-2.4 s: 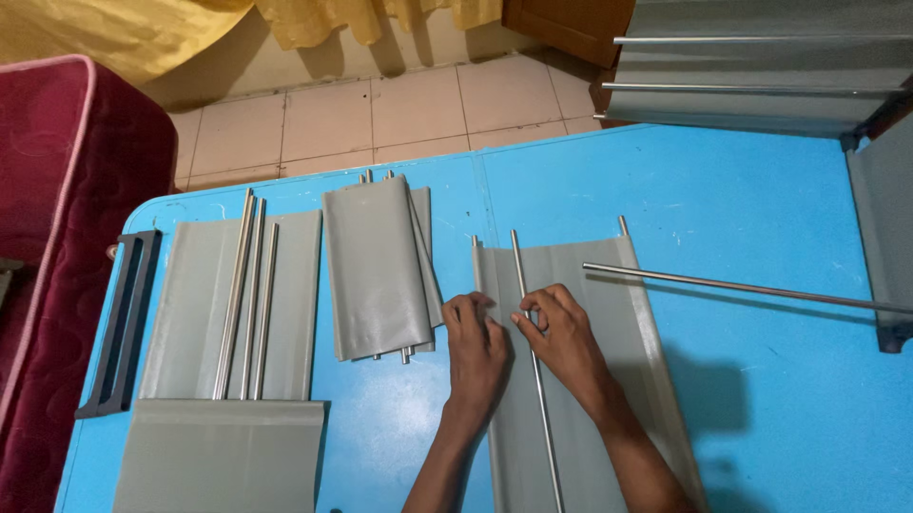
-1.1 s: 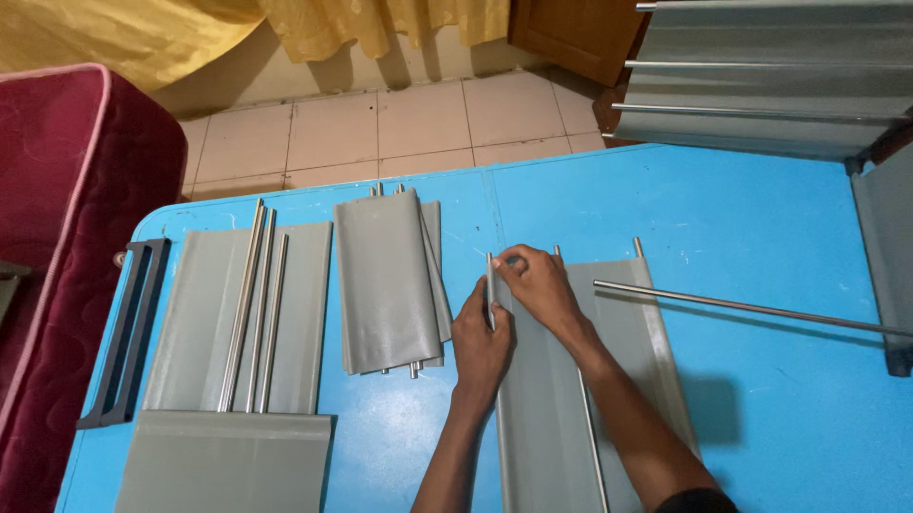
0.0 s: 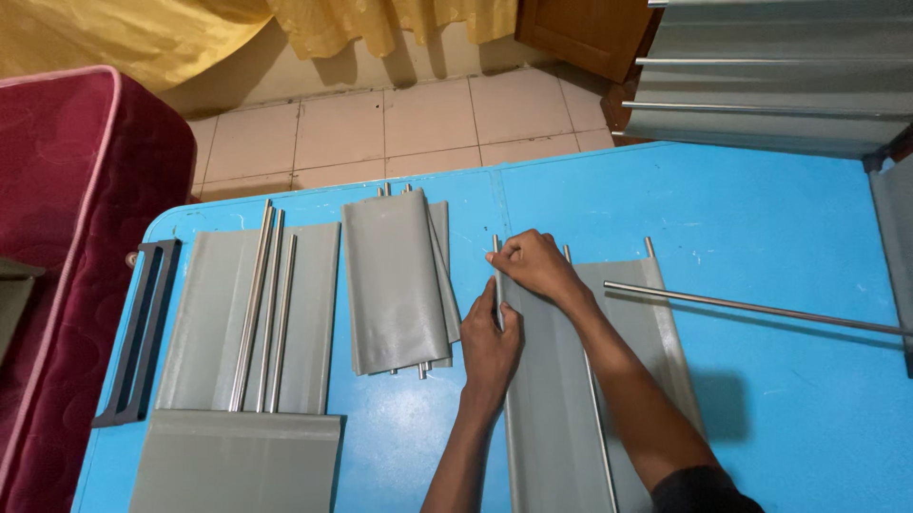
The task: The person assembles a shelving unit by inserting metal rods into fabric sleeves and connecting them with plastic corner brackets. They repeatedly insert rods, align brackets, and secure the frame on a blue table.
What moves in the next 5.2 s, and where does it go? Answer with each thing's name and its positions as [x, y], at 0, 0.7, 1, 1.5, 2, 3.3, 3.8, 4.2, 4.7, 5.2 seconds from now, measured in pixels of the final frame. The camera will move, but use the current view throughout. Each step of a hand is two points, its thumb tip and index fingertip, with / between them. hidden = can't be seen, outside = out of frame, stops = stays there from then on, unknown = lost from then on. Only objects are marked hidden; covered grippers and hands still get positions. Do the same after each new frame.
metal rod: [496, 249] [495, 237] [495, 236] [496, 230] [501, 217] [499, 213] [504, 175] [508, 110] [508, 214] [552, 354]
right hand: [488, 261]/[505, 268] [486, 255]/[508, 265] [487, 252]/[507, 260] [485, 248]/[508, 258] [488, 225]/[507, 233] [492, 245]/[509, 250] [499, 166]/[504, 181] [508, 116]/[507, 128] [505, 212]/[503, 224] [539, 345]/[557, 363]

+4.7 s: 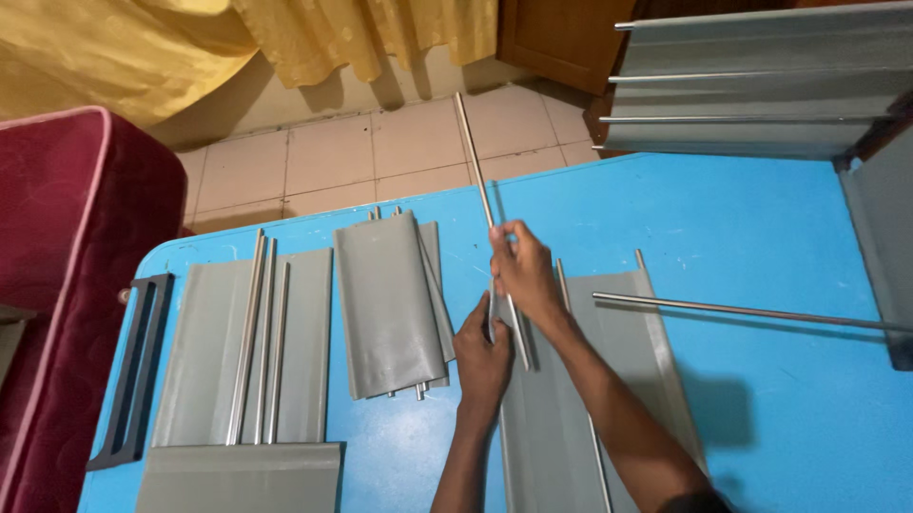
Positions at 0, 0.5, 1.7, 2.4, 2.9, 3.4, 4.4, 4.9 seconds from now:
grey fabric shelf sheet: [591, 399] [593, 409] [603, 430] [603, 430] [588, 448] [585, 456] [581, 440] [579, 434]
metal rod: [494, 235] [544, 369] [558, 391] [528, 412] stops
metal rod: [639, 259] [639, 259] [639, 259] [639, 259] [632, 288] [646, 312] [629, 285] [633, 286]
left hand: [494, 321]/[483, 289] [491, 318]/[479, 286] [552, 331]/[539, 305] [568, 395]/[545, 350] [561, 403]/[538, 350] [564, 417]/[532, 356] [637, 379]/[630, 343] [639, 383]/[631, 341]
right hand: [491, 232]/[490, 244] [533, 361]/[552, 378] [569, 382]/[585, 378] [640, 381]/[646, 373] [640, 386]/[649, 357] [637, 407]/[649, 382] [627, 284]/[642, 291] [629, 305]/[645, 314]

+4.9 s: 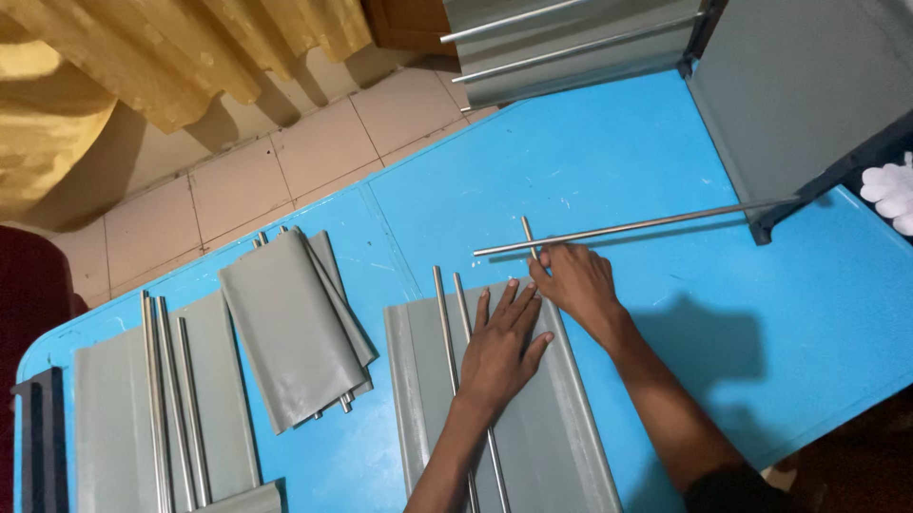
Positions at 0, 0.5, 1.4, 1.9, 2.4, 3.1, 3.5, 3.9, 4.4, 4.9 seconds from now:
metal rod: [532, 245] [531, 231] [522, 223] [513, 227] [486, 219] [460, 229] [405, 255] [385, 264] [412, 290] [484, 342]
left hand: [551, 338]/[536, 299] [549, 338]/[535, 301] [550, 339]/[536, 302] [548, 340]/[534, 303] [544, 348]/[528, 309] [533, 344]/[519, 306] [528, 346]/[517, 317] [518, 351]/[513, 338] [498, 380]/[502, 363] [460, 442]/[450, 399]
right hand: [531, 264]/[549, 268] [522, 248]/[547, 250] [521, 245]/[542, 245] [520, 255]/[540, 255] [484, 234]/[503, 227] [478, 246]/[490, 245] [443, 262]/[453, 261] [428, 273]/[439, 275] [473, 308]/[469, 297] [531, 384]/[536, 378]

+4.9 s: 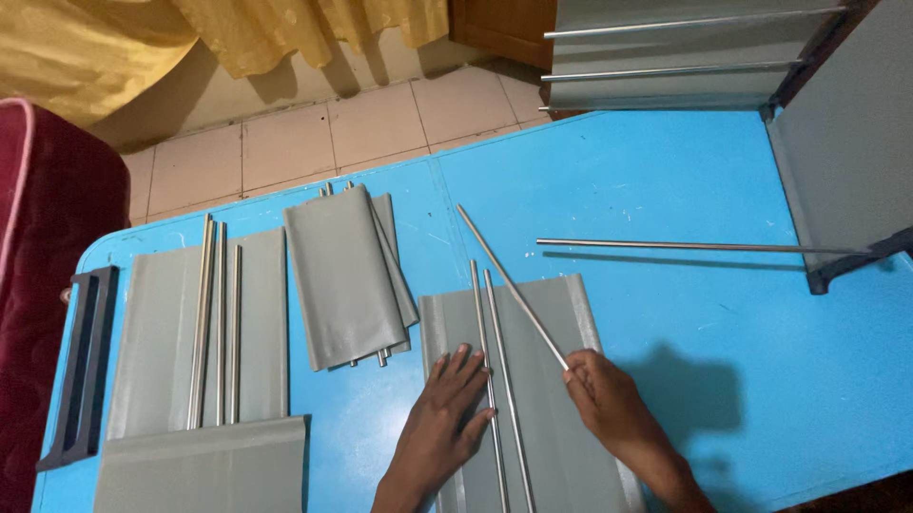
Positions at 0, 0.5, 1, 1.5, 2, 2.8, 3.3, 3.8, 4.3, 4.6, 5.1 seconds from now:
grey fabric shelf sheet: [528, 399] [528, 399] [528, 399] [528, 399] [519, 379] [515, 358] stops
metal rod: [491, 388] [491, 388] [491, 388] [497, 402] [499, 375] [499, 371] [505, 353] stops
metal rod: [509, 393] [509, 393] [509, 393] [509, 393] [509, 373] [507, 370] [511, 353] stops
metal rod: [536, 322] [527, 372] [528, 396] [520, 399] [519, 371] [515, 370] [517, 353] stops
metal rod: [692, 247] [692, 247] [692, 247] [692, 247] [692, 247] [692, 247] [692, 247] [675, 260] [669, 257] stops
left hand: [492, 413]/[489, 371] [497, 442]/[492, 402] [502, 445]/[498, 405] [506, 433]/[500, 394] [503, 377]/[500, 341] [505, 371]/[500, 334] [616, 323]/[624, 287] [725, 274]/[732, 244] [729, 263]/[728, 252] stops
right hand: [566, 377]/[570, 373] [538, 441]/[542, 405] [531, 435]/[530, 397] [526, 440]/[521, 399] [519, 399]/[517, 352] [517, 397]/[517, 358] [786, 292]/[769, 276] [840, 260]/[827, 237] [849, 256]/[835, 248] [855, 257]/[840, 239] [856, 256]/[843, 236]

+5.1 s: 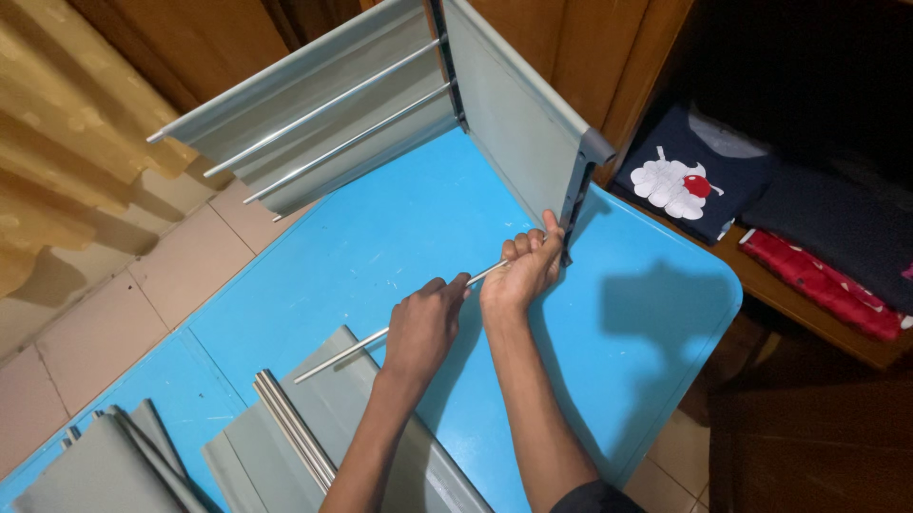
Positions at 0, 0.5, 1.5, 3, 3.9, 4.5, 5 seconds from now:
grey fabric shelf sheet: [341, 460] [341, 460] [341, 460] [341, 460] [341, 460] [352, 510] [364, 502]
metal rod: [429, 304] [413, 307] [365, 409] [366, 485] [365, 500] [370, 498] [375, 495]
left hand: [464, 293]/[466, 278] [449, 300]/[454, 281] [335, 467]/[367, 416] outside/[300, 512] outside outside outside
right hand: [558, 228]/[546, 212] [560, 237]/[555, 223] [419, 477]/[426, 467] outside/[365, 478] outside/[348, 478] outside/[344, 477] outside/[351, 476]

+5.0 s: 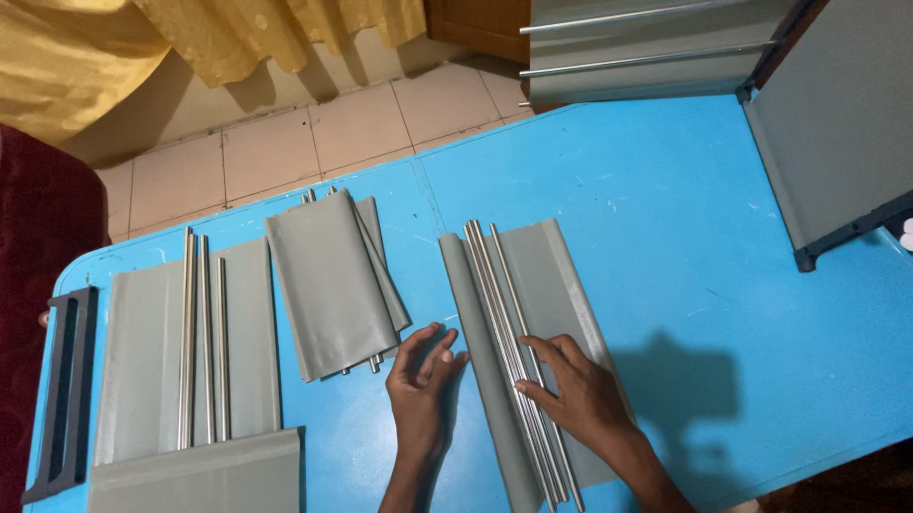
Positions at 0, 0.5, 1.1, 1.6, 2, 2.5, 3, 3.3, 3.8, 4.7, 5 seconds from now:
grey fabric shelf sheet: [531, 362] [528, 363] [540, 362] [546, 361] [537, 360] [530, 363] [539, 358] [537, 357] [527, 355] [502, 361] [511, 324]
left hand: [449, 352]/[438, 329] [452, 354]/[454, 334] [521, 385]/[519, 366] [545, 380]/[536, 362] [549, 382]/[541, 362] [503, 353]/[499, 326] [484, 347]/[455, 318] [494, 357]/[474, 317] [498, 354]/[468, 320] [470, 381]/[441, 340] [476, 408]/[451, 360]
right hand: [521, 388]/[525, 337] [518, 386]/[524, 341] [555, 358]/[542, 340] [573, 358]/[583, 328] [566, 361]/[572, 324] [548, 357]/[576, 300] [553, 345]/[546, 324] [554, 348]/[541, 327] [554, 347]/[541, 323] [516, 375]/[515, 330] [534, 355]/[533, 317]

